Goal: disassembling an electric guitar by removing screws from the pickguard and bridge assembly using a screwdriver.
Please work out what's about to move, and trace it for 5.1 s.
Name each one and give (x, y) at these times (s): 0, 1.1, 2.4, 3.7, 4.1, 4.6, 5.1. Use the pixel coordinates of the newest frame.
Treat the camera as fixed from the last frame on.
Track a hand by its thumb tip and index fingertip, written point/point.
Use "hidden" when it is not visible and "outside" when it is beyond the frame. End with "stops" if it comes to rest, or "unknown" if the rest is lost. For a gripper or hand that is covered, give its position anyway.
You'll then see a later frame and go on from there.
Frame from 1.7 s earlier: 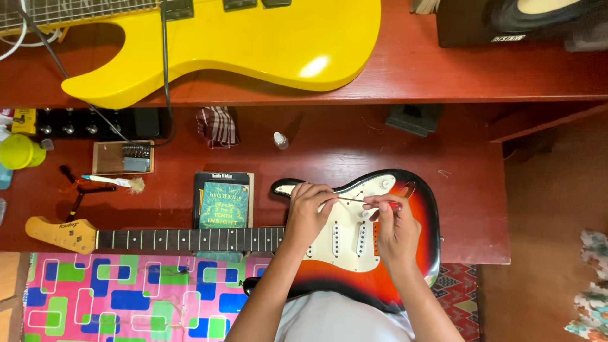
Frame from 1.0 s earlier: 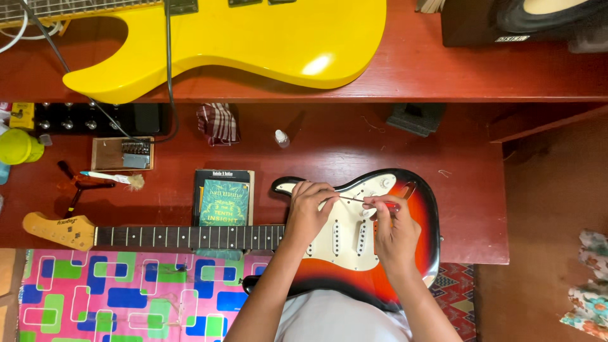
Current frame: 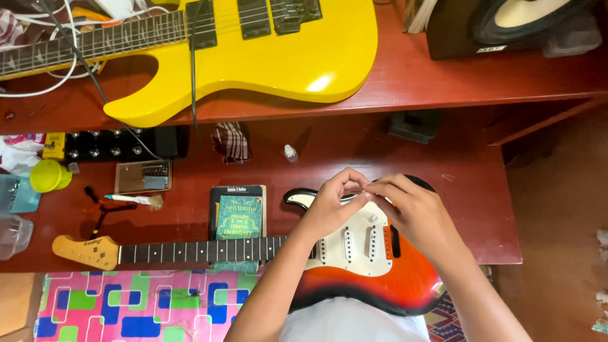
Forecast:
red-handled screwdriver: hidden hidden (228, 241) (47, 236) (207, 289) (343, 257) (340, 259)
chrome guitar bridge: (155, 171) (155, 171) (155, 171) (92, 208) (228, 285) (389, 240) (391, 239)
left hand: (368, 196)/(369, 184) (356, 194)/(360, 189) (232, 246)/(231, 232) (57, 238)/(62, 238) (221, 296)/(218, 299) (354, 257)/(346, 260) (350, 259)/(341, 254)
right hand: (374, 195)/(367, 190) (361, 195)/(373, 192) (224, 224)/(239, 218) (124, 203)/(122, 177) (241, 291)/(241, 276) (392, 245)/(395, 234) (388, 245)/(397, 230)

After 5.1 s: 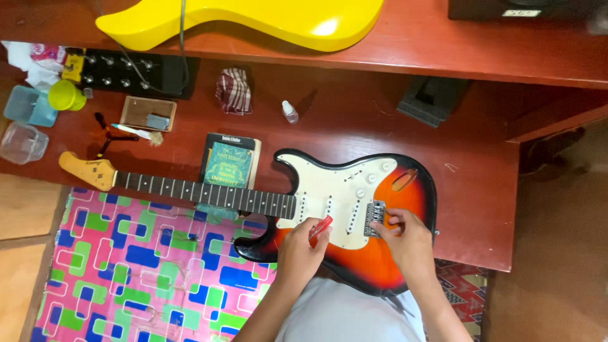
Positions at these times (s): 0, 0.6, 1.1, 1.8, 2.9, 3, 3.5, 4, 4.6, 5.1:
red-handled screwdriver: (320, 229) (244, 237) (115, 231) (77, 160) (87, 160) (76, 152) (83, 150) (70, 143) (45, 141) (45, 141)
chrome guitar bridge: (374, 218) (324, 227) hidden hidden hidden hidden hidden hidden hidden hidden
left hand: (330, 230)/(323, 225) (227, 246)/(235, 234) (58, 234)/(60, 225) outside (34, 141)/(39, 136) (40, 141)/(42, 136) (45, 144)/(47, 142) (40, 144)/(50, 137) outside outside
right hand: (373, 225)/(387, 213) (242, 239)/(242, 228) (112, 238)/(114, 230) (70, 188)/(79, 175) (76, 176)/(84, 182) (63, 170)/(71, 177) (65, 158)/(77, 174) (51, 160)/(72, 165) (48, 146)/(43, 151) (24, 148)/(25, 150)

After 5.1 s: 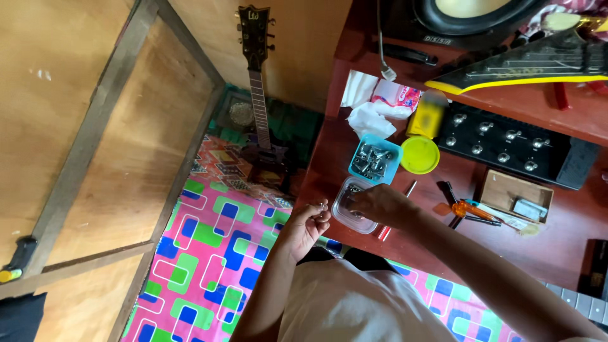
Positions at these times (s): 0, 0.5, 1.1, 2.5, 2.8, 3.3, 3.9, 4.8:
red-handled screwdriver: (399, 208) (399, 208) (399, 208) (399, 208) (399, 208) (399, 208) (399, 208) (459, 245)
handful of silver screws: (322, 206) (320, 211) (324, 218) (333, 231) (334, 239) (352, 241) hidden hidden
left hand: (323, 209)/(324, 203) (321, 213)/(323, 207) (323, 215)/(327, 210) (335, 224)/(358, 209) (339, 241)/(362, 222) (367, 230)/(384, 235) (377, 218)/(362, 238) (409, 255)/(398, 261)
right hand: (355, 208)/(351, 208) (357, 210)/(359, 208) (356, 214)/(356, 211) (348, 251)/(346, 238) (337, 242)/(348, 239) (356, 256)/(355, 243) (472, 220)/(471, 223) (459, 253)/(463, 243)

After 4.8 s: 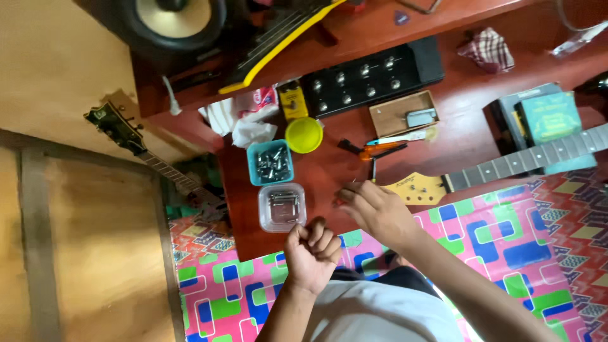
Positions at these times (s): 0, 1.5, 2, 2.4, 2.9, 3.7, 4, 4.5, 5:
red-handled screwdriver: (341, 199) outside outside outside (604, 93) outside outside outside outside
handful of silver screws: hidden hidden (557, 116) (546, 122) stops
left hand: (314, 233)/(310, 244) (578, 120)/(573, 106) (569, 118)/(571, 101) (560, 132)/(556, 114) (567, 116)/(562, 109) (592, 189)/(595, 176) (583, 188)/(587, 171) (603, 177)/outside outside/(606, 173)
right hand: (340, 208)/(339, 198) outside outside outside (598, 108)/(591, 102) outside outside outside outside

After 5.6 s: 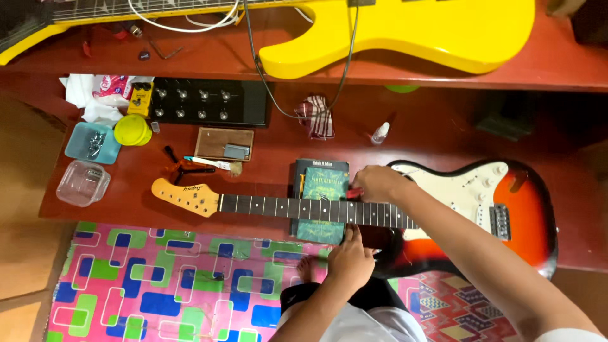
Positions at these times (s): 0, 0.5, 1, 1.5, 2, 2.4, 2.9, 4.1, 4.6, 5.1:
red-handled screwdriver: (355, 194) (366, 188) (366, 186) (381, 164) (426, 226) (471, 273) (502, 272) (580, 241) (560, 228) (517, 232)
left hand: (364, 250)/(354, 226) (363, 250)/(356, 237) (363, 246)/(355, 233) (371, 249)/(362, 230) (355, 232)/(356, 200) (338, 223)/(355, 201) (502, 264)/(504, 260) (505, 230)/(509, 232) (500, 237)/(505, 237) (497, 237)/(507, 235)
right hand: (366, 196)/(360, 195) (369, 195)/(364, 199) (366, 195)/(361, 198) (368, 185)/(372, 182) (414, 240)/(419, 239) (452, 273)/(458, 286) (491, 273)/(489, 265) (607, 232)/(574, 233) (550, 224)/(538, 227) (504, 234)/(505, 239)

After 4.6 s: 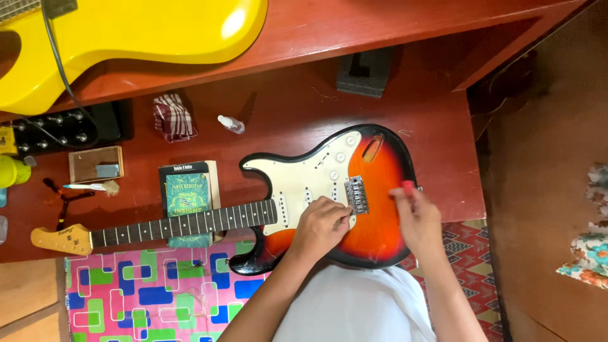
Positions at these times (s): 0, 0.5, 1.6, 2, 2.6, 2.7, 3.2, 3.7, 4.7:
red-handled screwdriver: (409, 193) (380, 200) (380, 197) (381, 197) (383, 196) (384, 194) (415, 204) (384, 218) (379, 208)
right hand: (398, 191)/(393, 194) (364, 206)/(370, 209) (367, 204)/(371, 206) (366, 206)/(372, 207) (364, 206)/(371, 206) (364, 206)/(368, 198) (411, 191)/(395, 195) (385, 208)/(377, 218) (356, 207)/(365, 208)

